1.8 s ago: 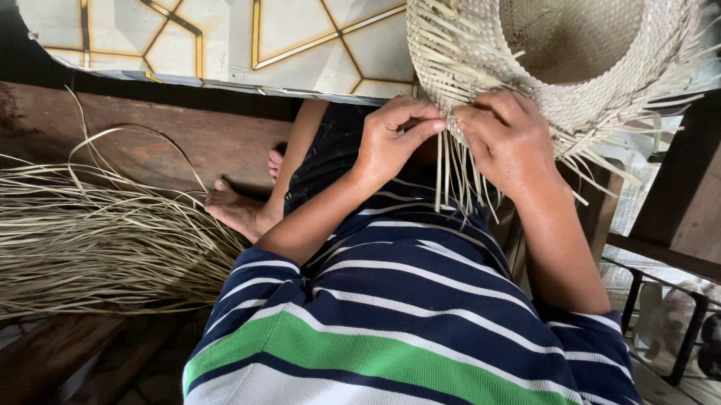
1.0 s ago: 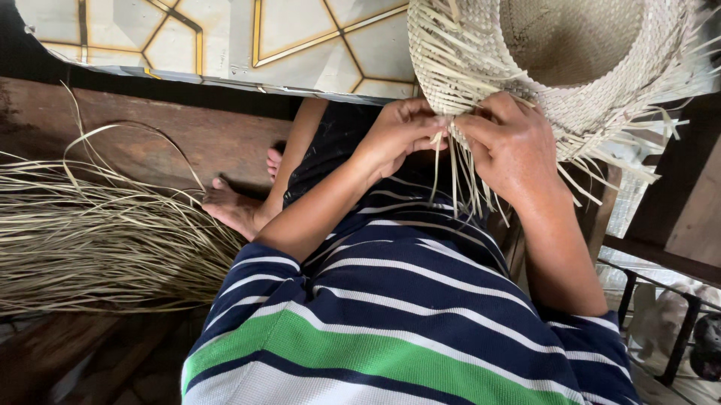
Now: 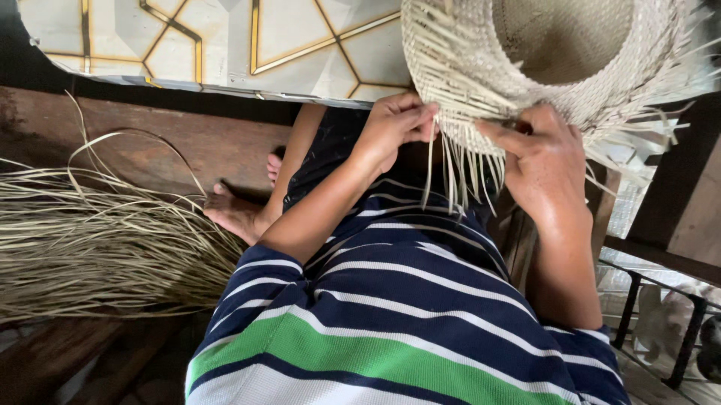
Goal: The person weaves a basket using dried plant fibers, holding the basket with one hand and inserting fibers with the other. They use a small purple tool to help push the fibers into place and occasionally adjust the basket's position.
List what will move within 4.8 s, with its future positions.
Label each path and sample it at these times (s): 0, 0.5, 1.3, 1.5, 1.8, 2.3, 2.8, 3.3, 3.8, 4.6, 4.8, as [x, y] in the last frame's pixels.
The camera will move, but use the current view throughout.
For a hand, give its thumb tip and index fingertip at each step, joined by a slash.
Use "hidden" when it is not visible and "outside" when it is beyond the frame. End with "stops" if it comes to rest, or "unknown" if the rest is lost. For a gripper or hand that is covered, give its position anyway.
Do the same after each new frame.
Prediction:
small purple tool: hidden hidden [500, 199] [497, 196] [496, 195] [488, 207] [475, 221] [482, 217] [494, 202] [478, 114] [475, 121]
left hand: [436, 106]/[430, 121] [442, 113]/[435, 117] [338, 69]/[388, 63] [265, 70]/[336, 32] [265, 70]/[342, 36] [279, 85]/[366, 51] [302, 97]/[399, 71] [314, 105]/[413, 84] [379, 109]/[388, 104] [423, 84]/[432, 91] [425, 88]/[429, 97]
right hand: [513, 142]/[485, 122] [522, 121]/[495, 102] [513, 171]/[505, 203] [498, 171]/[495, 199] [499, 173]/[494, 196] [487, 182]/[464, 175] [484, 196]/[435, 166] [497, 194]/[444, 154] [505, 190]/[475, 142] [468, 112]/[470, 101] [461, 118]/[465, 114]

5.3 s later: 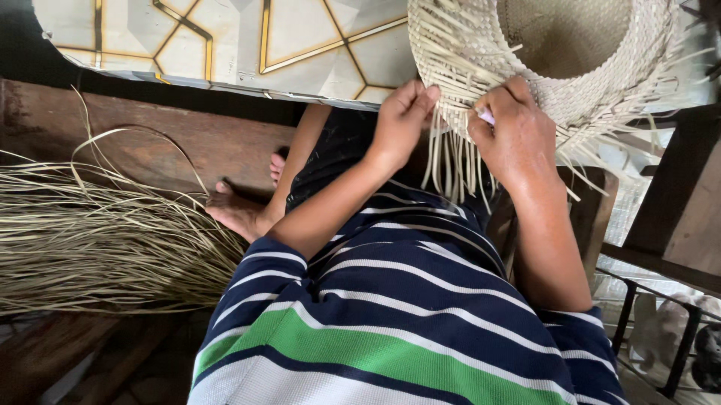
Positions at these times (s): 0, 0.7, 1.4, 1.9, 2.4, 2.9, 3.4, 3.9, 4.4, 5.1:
left hand: [431, 90]/[433, 103] [433, 97]/[434, 95] [439, 101]/[437, 98] [442, 113]/[443, 109] [445, 118]/[452, 108] [444, 115]/[441, 112] [446, 118]/[441, 111] [436, 109]/[437, 106] [445, 108]/[445, 106] [440, 127]/[445, 120]
right hand: [475, 117]/[484, 113] [480, 116]/[464, 113] [476, 112]/[460, 120] [482, 113]/[453, 113] [482, 115]/[456, 115] [487, 120]/[458, 116] [483, 119]/[459, 127] [474, 122]/[463, 127] [470, 119]/[458, 123] [470, 109]/[463, 112]

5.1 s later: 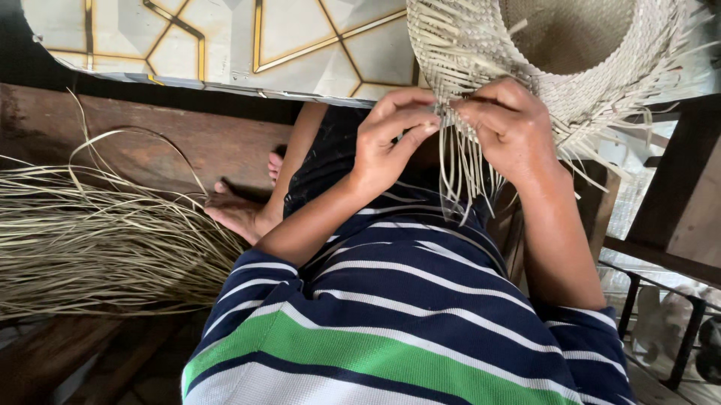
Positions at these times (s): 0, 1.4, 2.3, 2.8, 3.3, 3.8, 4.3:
right hand: [467, 105]/[460, 107] [460, 113]/[457, 111] [465, 118]/[460, 122] [465, 120]/[464, 116] [461, 117]/[457, 115] stops

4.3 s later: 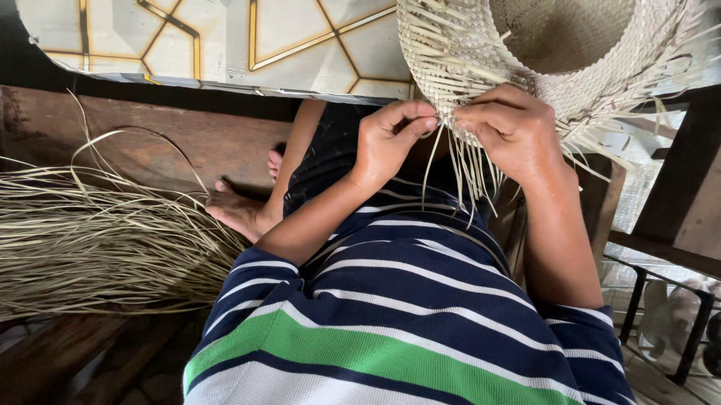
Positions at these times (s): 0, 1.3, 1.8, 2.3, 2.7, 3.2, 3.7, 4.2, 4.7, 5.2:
left hand: [436, 118]/[433, 108] [430, 99]/[424, 111] [452, 120]/[449, 112] [452, 114]/[442, 110] [453, 117]/[445, 112] [456, 116]/[447, 109] [454, 109]/[450, 107] [454, 114]/[450, 113] [452, 111]/[449, 112] [446, 98]/[441, 96]
right hand: [460, 115]/[456, 115] [511, 119]/[481, 112] [564, 126]/[532, 111] [482, 122]/[473, 123] [497, 115]/[470, 119] [472, 119]/[468, 122] [477, 118]/[472, 121] [478, 118]/[473, 129] [475, 118]/[475, 127] [464, 108]/[456, 115]

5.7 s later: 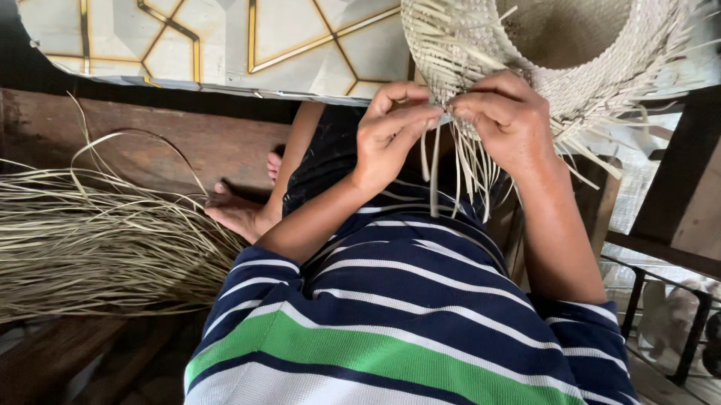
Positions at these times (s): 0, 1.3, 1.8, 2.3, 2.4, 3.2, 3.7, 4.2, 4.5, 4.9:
left hand: [427, 120]/[439, 109] [435, 111]/[438, 98] [433, 96]/[427, 89] [448, 102]/[445, 109] [450, 104]/[447, 112] [448, 102]/[442, 114] [450, 120]/[438, 105] [445, 116]/[433, 113] [438, 121]/[438, 106] [443, 117]/[432, 109]
right hand: [457, 105]/[454, 101] [454, 109]/[453, 109] [471, 114]/[460, 120] [487, 125]/[469, 121] [490, 125]/[472, 121] [550, 118]/[531, 107] [539, 115]/[520, 103] [533, 119]/[512, 107] [529, 115]/[513, 102] [525, 109]/[507, 98]

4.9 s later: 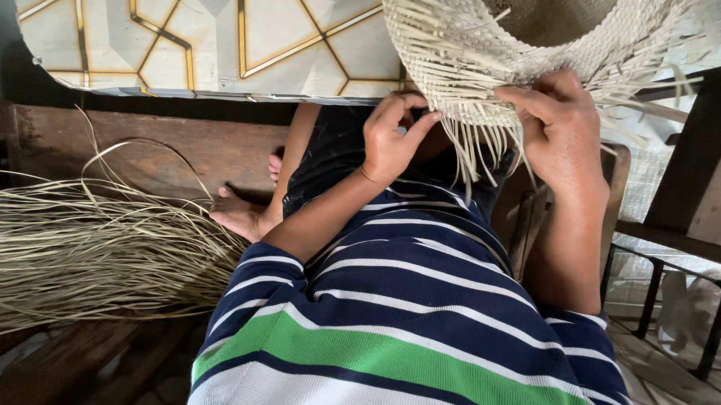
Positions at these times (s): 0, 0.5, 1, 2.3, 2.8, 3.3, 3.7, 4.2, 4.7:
small purple tool: hidden hidden hidden [591, 179] [494, 138] [496, 133] [510, 123] [503, 127] [511, 124]
left hand: [435, 113]/[423, 106] [428, 112]/[421, 107] [427, 109]/[431, 108] [446, 119]/[446, 110] [460, 124]/[453, 117] [454, 123]/[444, 119] [444, 118]/[444, 109] [443, 121]/[441, 113] [434, 92]/[433, 105]
right hand: [519, 102]/[498, 91] [518, 100]/[500, 89] [469, 159]/[479, 161] [536, 163]/[531, 163] [480, 105]/[474, 117] [485, 115]/[482, 119] [491, 108]/[492, 110] [489, 109]/[486, 113] [493, 112]/[491, 112]

